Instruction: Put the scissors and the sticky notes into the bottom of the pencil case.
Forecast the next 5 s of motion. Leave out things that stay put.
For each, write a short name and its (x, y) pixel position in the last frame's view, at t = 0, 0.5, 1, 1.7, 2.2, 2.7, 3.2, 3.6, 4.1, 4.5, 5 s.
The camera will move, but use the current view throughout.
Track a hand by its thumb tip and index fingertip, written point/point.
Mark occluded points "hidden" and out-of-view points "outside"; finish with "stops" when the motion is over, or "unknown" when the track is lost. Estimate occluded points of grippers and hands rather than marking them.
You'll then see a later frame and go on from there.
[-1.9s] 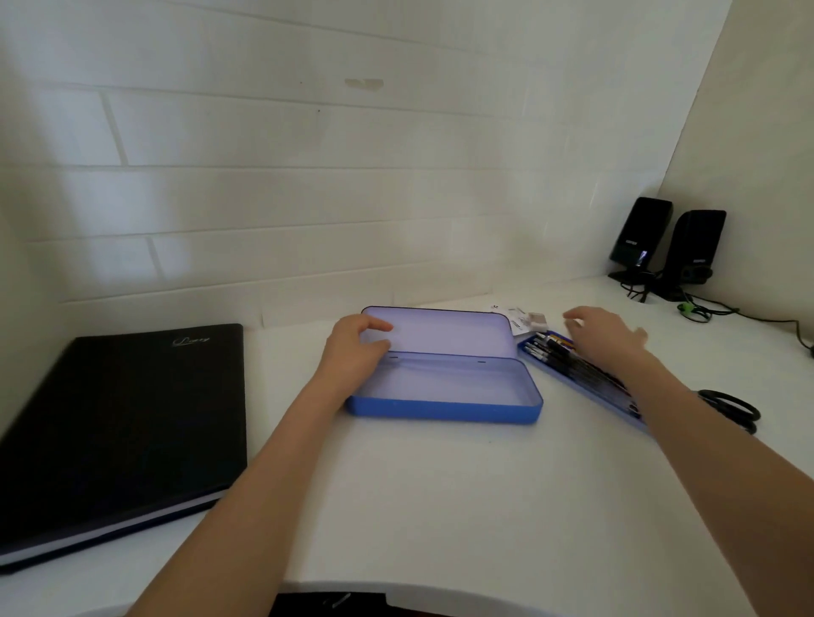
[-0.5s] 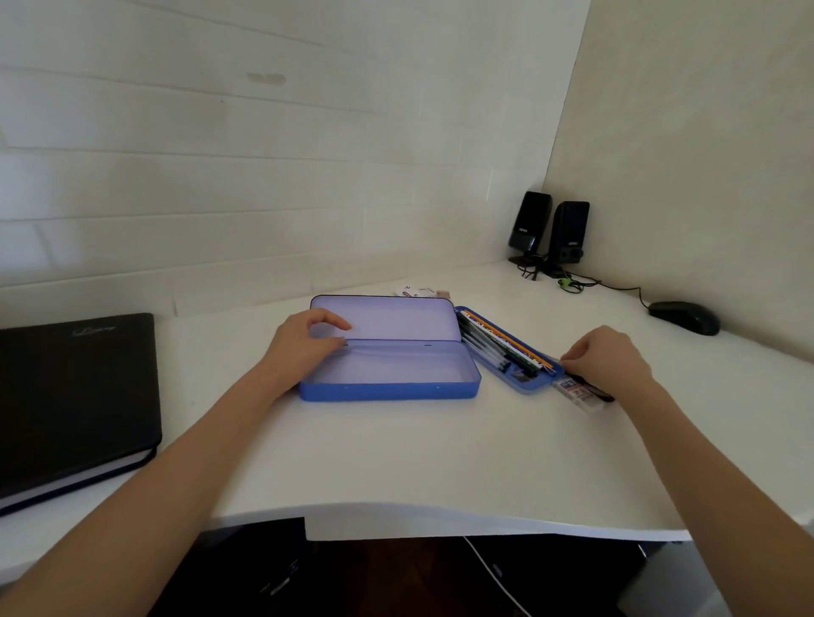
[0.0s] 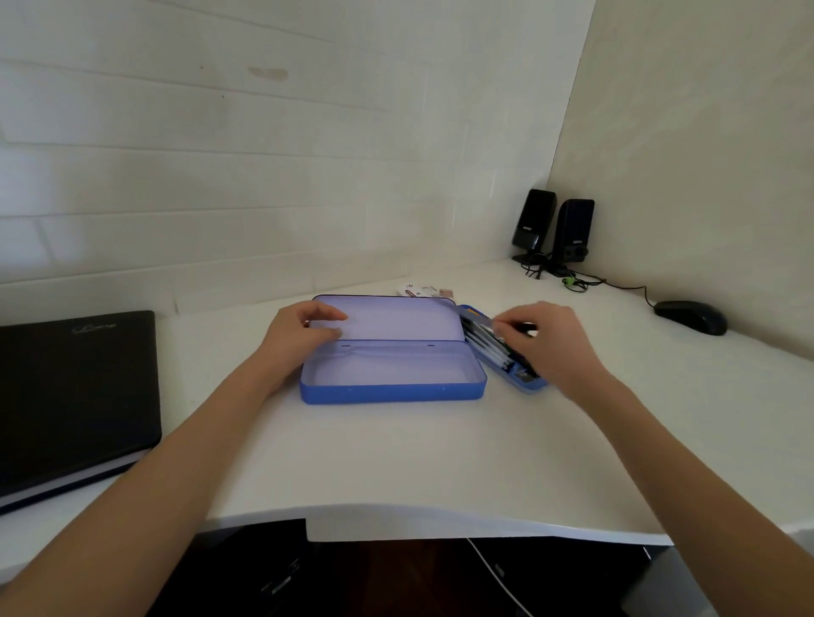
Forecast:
black-handled scissors: (516, 331) (388, 374) (384, 382) (376, 372) (376, 372) (376, 372) (376, 372) (384, 362) (381, 373) (410, 400) (410, 400)
white sticky note packs: (418, 291) (418, 291) (418, 291) (414, 290) (405, 265) (333, 345) (315, 370) (326, 377) (320, 378) (315, 380) (318, 385)
small clear labelled pack: (582, 393) (582, 393) (582, 393) (582, 393) (582, 393) (582, 393) (582, 393) (582, 393) (582, 393) (582, 393) (566, 384)
left hand: (340, 331)/(347, 318) (340, 330)/(339, 314) (291, 336)/(327, 310) (267, 323)/(290, 308) (267, 324)/(292, 307) (270, 327)/(297, 309) (272, 328)/(301, 309) (366, 348)/(368, 361) (361, 375)/(375, 360) (364, 379)/(390, 360) (368, 381)/(403, 362)
right hand: (500, 322)/(493, 329) (381, 378)/(376, 374) (365, 371)/(361, 370) (405, 293)/(430, 284) (395, 283)/(419, 246) (341, 373)/(319, 327) (349, 341)/(317, 332) (370, 380)/(368, 372) (372, 367)/(371, 362) (478, 292)/(457, 274) (557, 353)/(551, 338)

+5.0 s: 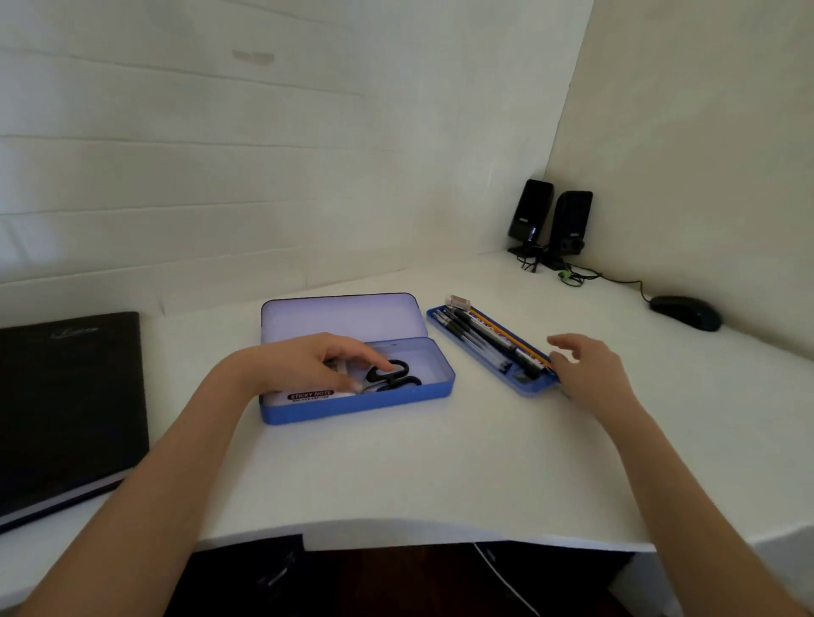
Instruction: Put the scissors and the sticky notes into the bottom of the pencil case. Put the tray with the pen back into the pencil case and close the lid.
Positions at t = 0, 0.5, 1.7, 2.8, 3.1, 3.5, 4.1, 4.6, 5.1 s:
black-handled scissors: (383, 380) (383, 380) (383, 380) (383, 380) (383, 380) (383, 380) (408, 411) (413, 420) (413, 420)
white sticky note packs: (313, 391) (329, 426) (326, 418) stops
small clear labelled pack: (563, 385) (531, 375) (456, 399) stops
small clear box with reddish contents: (458, 303) (458, 303) (456, 304) (433, 374) (436, 375) stops
blue tray of pens and pencils: (493, 347) (493, 347) (493, 347) (493, 347) (493, 347) (493, 347) (493, 347) (487, 340) (457, 337)
left hand: (364, 387)/(400, 367) (383, 415)/(420, 401) (288, 315)/(314, 309) (279, 321)/(301, 327) (280, 320)/(301, 327) (281, 321)/(302, 328) (281, 320)/(300, 327) (274, 326)/(271, 320) (282, 334)/(287, 325)
right hand: (555, 353)/(548, 338) (521, 370)/(507, 354) (471, 297)/(460, 281) (449, 374)/(433, 381) (474, 359)/(443, 365) (465, 368)/(416, 366) (430, 388)/(414, 383) (482, 356)/(512, 319) (469, 364)/(490, 297)

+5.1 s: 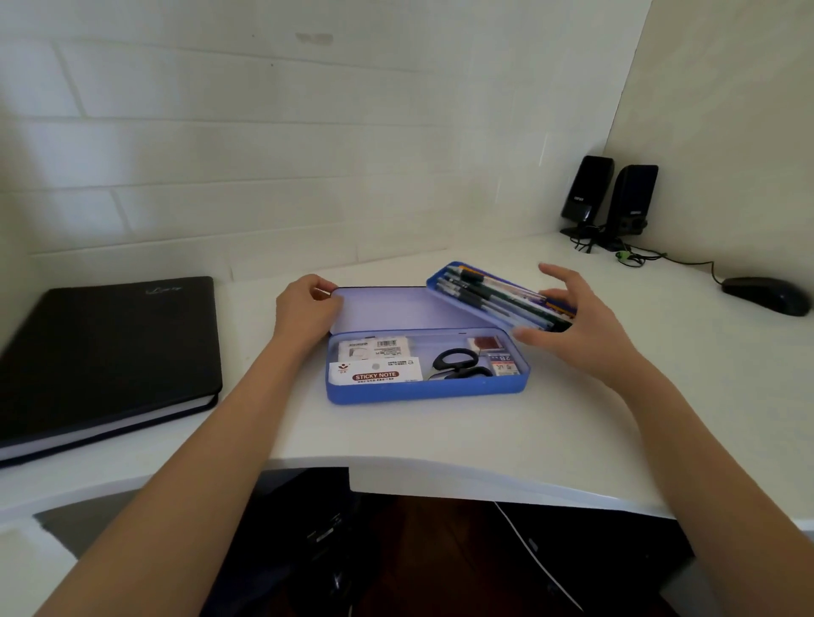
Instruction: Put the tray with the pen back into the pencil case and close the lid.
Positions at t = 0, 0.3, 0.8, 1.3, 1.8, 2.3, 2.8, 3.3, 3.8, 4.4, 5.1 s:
blue tin pencil case: (422, 347) (422, 347) (422, 347) (438, 341) (465, 337) stops
blue tray of pens and pencils: (501, 300) (447, 333) (434, 358) (435, 357) (463, 346) stops
clear pen with black grip: hidden (441, 316) (426, 345) (426, 345) (450, 332) (456, 326) (473, 288) (475, 294) (480, 324) (460, 338) (460, 342)
left hand: (334, 298)/(339, 290) (350, 298)/(370, 286) (357, 292)/(357, 272) (365, 285)/(359, 260) (393, 307)/(397, 324) (371, 296)/(387, 302) (392, 322)/(412, 332) (420, 336)/(428, 332) (417, 330)/(416, 335) (408, 315)/(420, 324) (410, 317)/(417, 329)
right hand: (512, 330)/(536, 264) (482, 366)/(475, 299) (479, 381)/(455, 321) (468, 381)/(447, 328) (487, 345)/(475, 333) (498, 324)/(489, 318) (522, 298)/(514, 299) (526, 298)/(518, 299) (525, 314)/(524, 321) (496, 338)/(472, 330) (506, 334)/(475, 332)

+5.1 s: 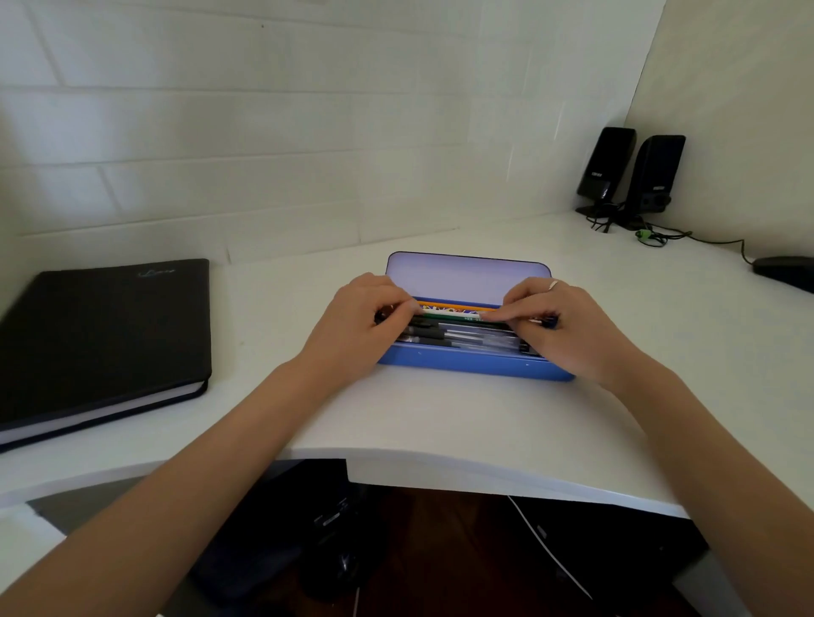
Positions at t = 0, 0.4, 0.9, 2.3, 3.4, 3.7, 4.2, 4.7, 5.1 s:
left hand: (411, 300)/(419, 313) (370, 286)/(384, 304) (383, 323)/(382, 325) (389, 307)/(386, 309) (394, 314)/(393, 316) (394, 315)/(393, 315) (394, 317)/(394, 319) (381, 292)/(385, 292) (381, 296)/(365, 302)
right hand: (515, 318)/(481, 315) (512, 328)/(519, 337) (529, 349)/(541, 354) (512, 338)/(518, 345) (525, 365)/(538, 363) (524, 354)/(537, 358) (517, 332)/(539, 360) (513, 344)/(528, 332) (523, 321)/(529, 324)

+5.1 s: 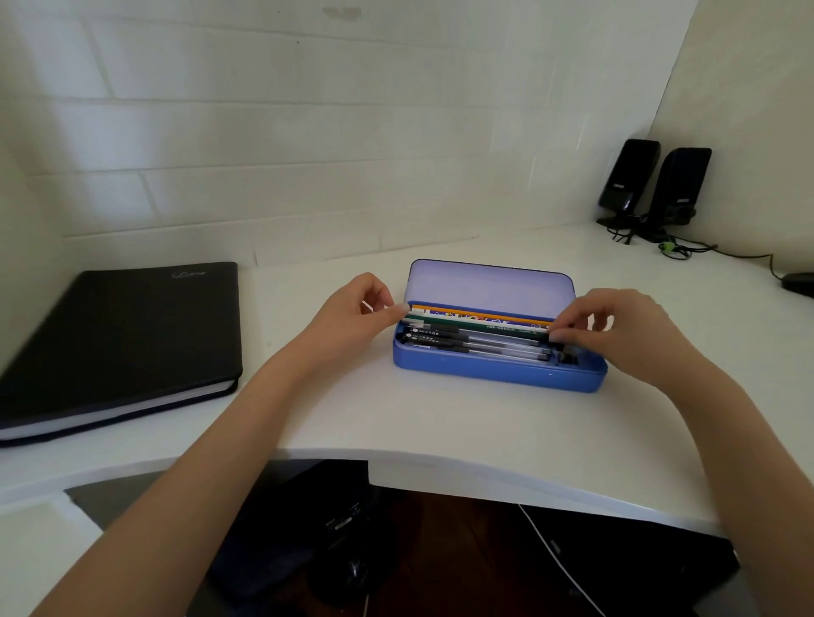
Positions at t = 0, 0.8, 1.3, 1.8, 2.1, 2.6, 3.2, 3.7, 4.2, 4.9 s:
blue tin pencil case: (496, 329) (496, 329) (496, 329) (496, 329) (496, 329) (496, 327) (499, 346) (489, 344) (492, 344) (323, 285)
left hand: (405, 302)/(389, 307) (397, 306)/(394, 305) (398, 304)/(396, 306) (396, 306)/(394, 306) (395, 307)/(394, 307) (409, 313)/(396, 301) (397, 327)/(403, 307) (396, 313)/(413, 289) (460, 365)/(467, 317) (337, 301)/(294, 261)
right hand: (546, 330)/(552, 334) (546, 317)/(540, 321) (588, 306)/(563, 306) (606, 306)/(576, 310) (592, 309)/(561, 313) (573, 296)/(584, 281) (575, 277)/(578, 324) (539, 314)/(531, 321) (518, 367)/(503, 321) (338, 293)/(327, 260)

